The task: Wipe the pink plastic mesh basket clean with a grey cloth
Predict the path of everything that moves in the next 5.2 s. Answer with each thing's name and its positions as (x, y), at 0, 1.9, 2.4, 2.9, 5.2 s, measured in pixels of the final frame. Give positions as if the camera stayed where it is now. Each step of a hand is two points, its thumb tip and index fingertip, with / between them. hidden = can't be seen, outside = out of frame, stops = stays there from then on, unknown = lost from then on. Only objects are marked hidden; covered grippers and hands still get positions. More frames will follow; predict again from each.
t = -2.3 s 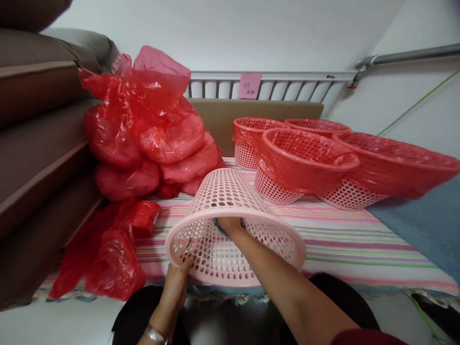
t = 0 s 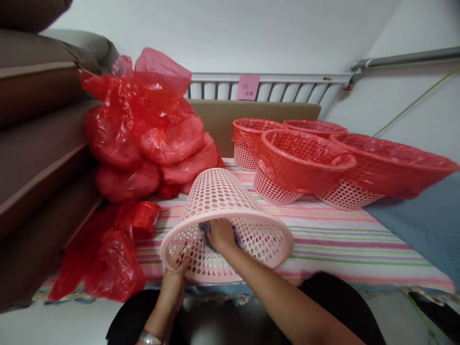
pink plastic mesh basket: (224, 222) (234, 225) (230, 221) (223, 223) (231, 221)
grey cloth: (216, 234) hidden hidden (211, 268) (224, 224)
left hand: (192, 252)/(184, 239) (201, 257)/(194, 242) (189, 247)/(183, 236) (192, 251)/(187, 242) (205, 248)/(198, 238)

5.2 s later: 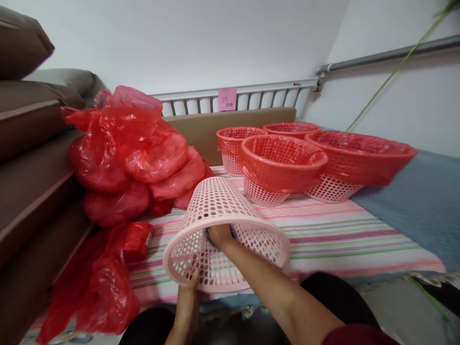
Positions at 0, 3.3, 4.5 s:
pink plastic mesh basket: (224, 230) (217, 230) (214, 230)
grey cloth: (217, 235) (213, 233) (208, 231)
left hand: (199, 262)/(193, 253) (184, 262)/(183, 255) (181, 266)/(180, 259)
right hand: (208, 217)/(207, 208) (206, 216)/(205, 203) (198, 209)/(200, 198)

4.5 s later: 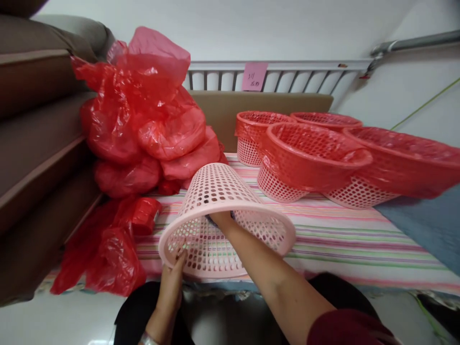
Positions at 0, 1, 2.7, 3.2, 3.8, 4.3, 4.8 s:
pink plastic mesh basket: (224, 217) (219, 214) (236, 217) (231, 216) (228, 215) stops
grey cloth: (216, 217) hidden (226, 219) (219, 249) (220, 215) (215, 263) (216, 214)
left hand: (188, 246)/(186, 238) (192, 250)/(191, 243) (204, 250)/(201, 246) (204, 251)/(202, 249) (191, 245)/(189, 238) (202, 267)/(197, 252) (197, 250)/(196, 246)

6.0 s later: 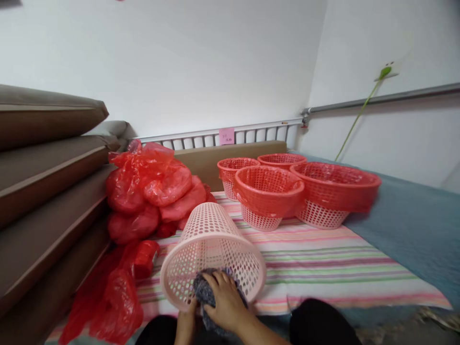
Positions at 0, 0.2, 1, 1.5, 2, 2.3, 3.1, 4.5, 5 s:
pink plastic mesh basket: (212, 253) (212, 252) (221, 255) (218, 253) (220, 252) (216, 251) (213, 248) (216, 249) (216, 252)
grey cloth: (213, 296) (212, 292) (213, 291) (211, 271) (212, 259) (208, 299) (216, 319) (205, 262) (207, 294)
left hand: (206, 312)/(204, 299) (206, 314)/(203, 298) (189, 290)/(191, 282) (191, 289)/(191, 281) (192, 289)/(193, 283) (193, 289)/(193, 283) (195, 290)/(196, 285) (198, 287)/(198, 286) (191, 282)/(194, 284)
right hand: (206, 308)/(203, 277) (210, 327)/(203, 288) (218, 294)/(207, 276) (211, 272)/(205, 260) (203, 247)/(201, 235) (209, 297)/(203, 285) (215, 306)/(210, 290) (205, 261)/(201, 253) (209, 290)/(204, 279)

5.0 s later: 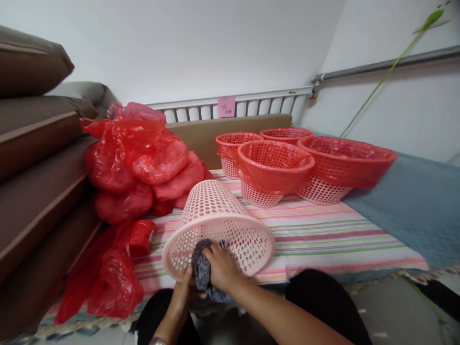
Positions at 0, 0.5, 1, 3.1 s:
grey cloth: (208, 269) (206, 228) (210, 275) (209, 262)
right hand: (209, 266)/(204, 255) (204, 209)/(201, 200) (211, 277)/(204, 268) (212, 259)/(206, 251)

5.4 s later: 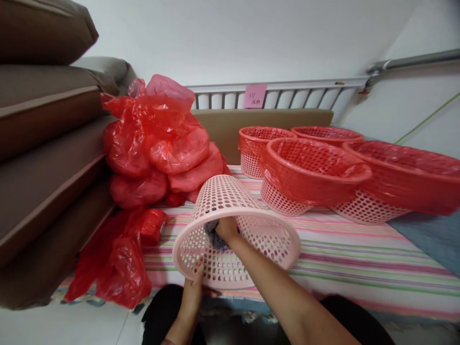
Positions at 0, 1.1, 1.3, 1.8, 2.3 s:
pink plastic mesh basket: (232, 227) (228, 231) (227, 230) (239, 239) (243, 235)
grey cloth: (218, 233) (221, 229) (216, 236) (225, 290) (231, 228)
left hand: (205, 259)/(200, 254) (202, 264)/(198, 253) (204, 263)/(200, 253) (212, 261)/(209, 256) (216, 267)/(215, 262)
right hand: (215, 221)/(212, 212) (217, 202)/(217, 193) (213, 227)/(208, 215) (229, 285)/(217, 268) (230, 206)/(229, 198)

